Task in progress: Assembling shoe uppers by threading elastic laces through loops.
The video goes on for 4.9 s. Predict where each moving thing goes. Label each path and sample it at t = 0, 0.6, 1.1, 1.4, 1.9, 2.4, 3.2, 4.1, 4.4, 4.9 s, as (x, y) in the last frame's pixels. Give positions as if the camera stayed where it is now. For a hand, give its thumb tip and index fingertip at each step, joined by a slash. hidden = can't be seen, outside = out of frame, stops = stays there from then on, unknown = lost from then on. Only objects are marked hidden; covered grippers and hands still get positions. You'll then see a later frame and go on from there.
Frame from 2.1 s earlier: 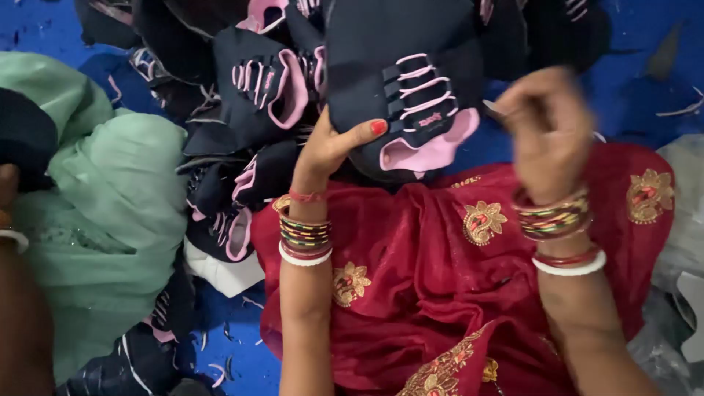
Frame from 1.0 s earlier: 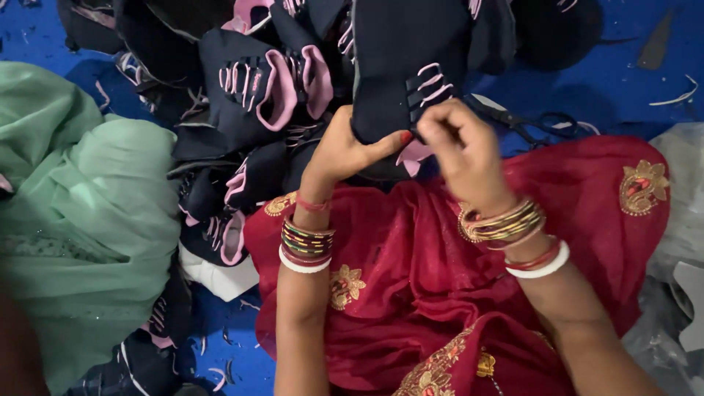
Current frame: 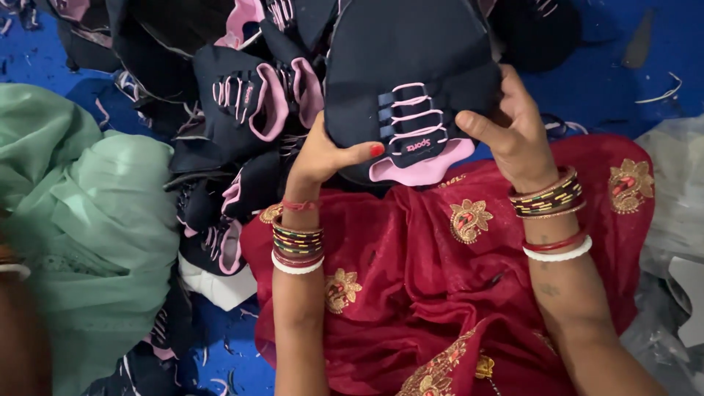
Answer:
navy shoe upper with pink laces: (411, 88) (435, 107) (433, 93) (440, 87) (409, 97) (430, 85) (193, 11) hidden hidden hidden
navy shoe upper with pink laces: hidden hidden (379, 158) (379, 158) (379, 158) (379, 158) (379, 158) (429, 144) (425, 132) (406, 90)
left hand: (377, 150)/(374, 108) (344, 103)/(382, 84) (350, 100)/(354, 67) (370, 120)/(345, 55) (364, 124)/(364, 88) (362, 129)/(399, 113) (224, 187)/(225, 157) (385, 137)/(331, 44) (387, 142)/(388, 120) (347, 104)/(345, 89)
right hand: (461, 117)/(469, 81) (507, 73)/(471, 84) (507, 79)/(489, 69) (518, 78)/(508, 68) (479, 110)/(469, 74) (467, 108)/(460, 82) (489, 107)/(479, 82) (474, 92)/(460, 79) (417, 73)/(412, 63) (461, 93)/(457, 70)

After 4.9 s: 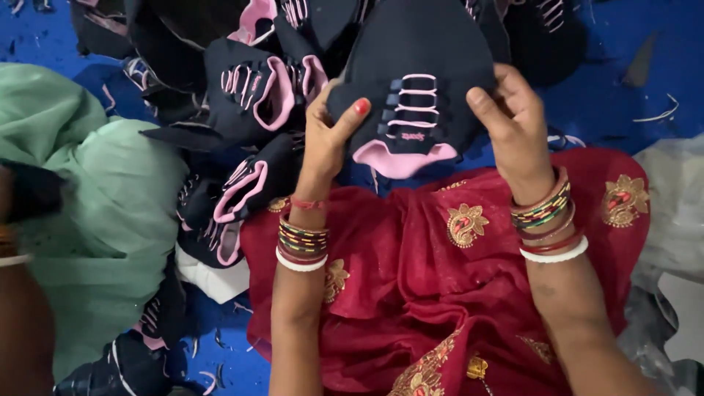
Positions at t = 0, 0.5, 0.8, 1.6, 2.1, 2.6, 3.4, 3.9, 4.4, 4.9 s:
navy shoe upper with pink laces: (418, 88) (428, 97) (436, 91) (474, 167) (245, 44) hidden hidden hidden hidden hidden
navy shoe upper with pink laces: hidden hidden hidden (426, 88) (426, 88) (423, 76) (398, 65) (423, 92) (421, 92) (414, 96)
left hand: (357, 100)/(357, 85) (391, 137)/(391, 102) (387, 131)/(398, 116) (437, 179)/(442, 164) (164, 86)/(153, 49) (323, 76)/(328, 60) (377, 119)/(384, 103) (397, 140)/(401, 122) (382, 124)/(396, 117) (380, 127)/(388, 116)
right hand: (471, 95)/(468, 73) (479, 95)/(477, 71) (487, 87)/(488, 65) (494, 105)/(510, 116) (498, 96)/(494, 86) (437, 133)/(433, 112) (518, 64)/(510, 48) (431, 124)/(432, 114) (440, 122)/(445, 116) (444, 127)/(448, 122)

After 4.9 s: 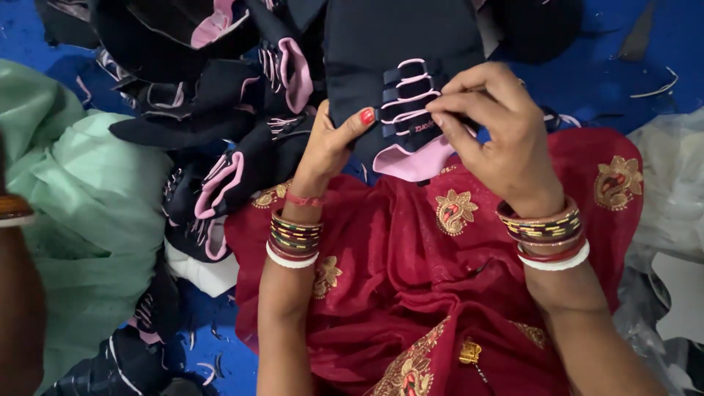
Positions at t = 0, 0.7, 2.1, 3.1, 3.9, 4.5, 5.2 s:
navy shoe upper with pink laces: (405, 79) (403, 82) (414, 87) (403, 73) (406, 77) (388, 72) (403, 76)
left hand: (369, 115)/(377, 102) (368, 121)/(376, 102) (385, 134)/(383, 114) (362, 121)/(370, 99) (366, 117)/(373, 99) (362, 113)/(357, 91) (387, 126)/(382, 111)
right hand: (438, 115)/(442, 109) (450, 99)/(449, 94) (434, 134)/(441, 115) (452, 121)/(456, 108) (434, 113)/(441, 108) (450, 112)/(460, 92) (443, 104)/(451, 94)

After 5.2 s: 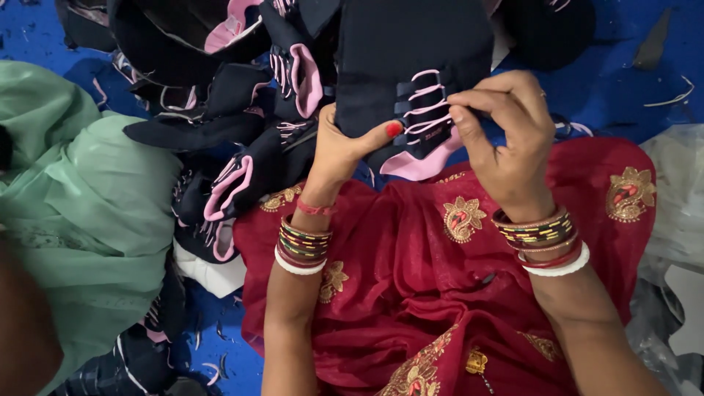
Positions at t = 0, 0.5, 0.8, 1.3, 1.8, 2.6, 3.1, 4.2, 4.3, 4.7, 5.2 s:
navy shoe upper with pink laces: (414, 79) (412, 80) (411, 79) (415, 80) (423, 87) (418, 85) (420, 86) (428, 99) (426, 99) (431, 101) (427, 93)
left hand: (396, 129)/(391, 113) (394, 124)/(391, 108) (394, 123)/(391, 107) (393, 128)/(391, 112) (401, 135)/(398, 124) (395, 128)/(393, 114) (398, 128)/(394, 115) (408, 141)/(402, 129) (407, 138)/(400, 126) (411, 142)/(403, 126) (400, 131)/(396, 115)
right hand: (454, 108)/(461, 98) (432, 127)/(435, 120) (435, 126)/(442, 121) (470, 95)/(475, 91) (465, 102)/(469, 94) (465, 123)/(468, 109) (443, 146)/(454, 133) (463, 124)/(474, 118) (457, 130)/(467, 122) (461, 120)/(472, 115) (470, 122)/(477, 112)

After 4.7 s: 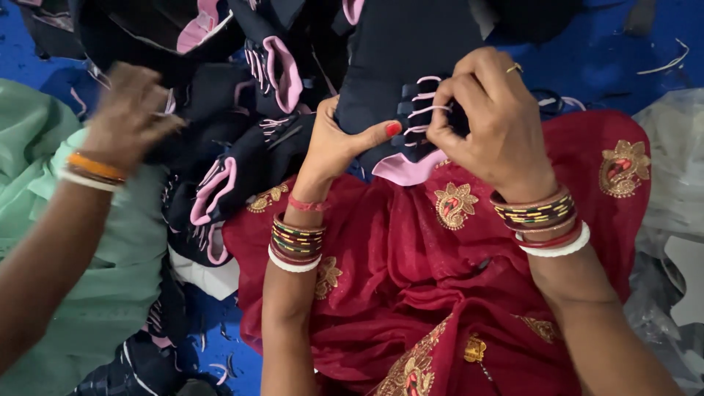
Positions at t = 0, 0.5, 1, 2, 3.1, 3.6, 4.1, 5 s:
left hand: (395, 130)/(386, 114) (383, 120)/(378, 103) (398, 132)/(392, 116) (397, 134)/(391, 112) (401, 137)/(396, 118) (392, 132)/(387, 117) (388, 127)/(384, 110) (388, 119)/(380, 103)
right hand: (442, 104)/(452, 98) (450, 105)/(457, 95) (426, 120)/(437, 114) (447, 105)/(454, 99) (435, 97)/(437, 85) (462, 82)/(469, 79) (480, 70)/(487, 64) (428, 107)/(438, 99)

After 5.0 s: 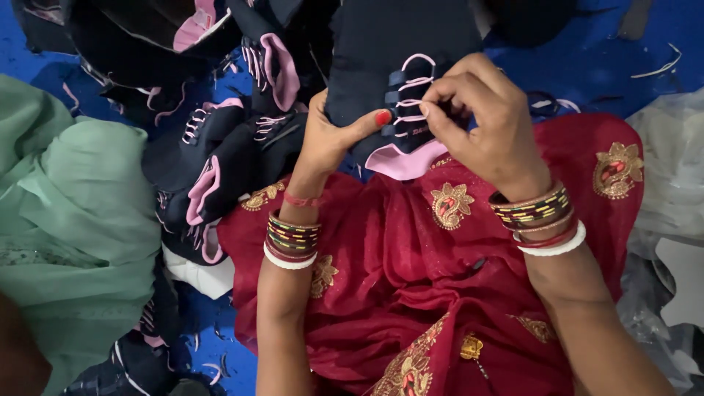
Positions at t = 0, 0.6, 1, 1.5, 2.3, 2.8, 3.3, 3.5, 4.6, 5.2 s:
navy shoe upper with pink laces: (403, 79) (400, 79) (398, 81) (402, 63) (402, 66) (244, 72) hidden hidden hidden hidden
navy shoe upper with pink laces: hidden hidden hidden hidden hidden (372, 22) outside outside (414, 68) (403, 70)
left hand: (385, 118)/(377, 102) (368, 105)/(375, 101) (365, 106)/(375, 101) (327, 77)/(335, 54) (318, 92)/(280, 39) (171, 70)/(169, 37) (283, 57)/(284, 26) (340, 66)/(345, 43) (379, 135)/(386, 107) (385, 140)/(386, 96)
right hand: (425, 107)/(434, 99) (432, 94)/(434, 84) (406, 135)/(415, 83) (445, 81)/(446, 48) (439, 79)/(436, 36) (468, 71)/(453, 66) (436, 14)/(458, 1) outside (475, 40)/(501, 23) (453, 63)/(468, 40)

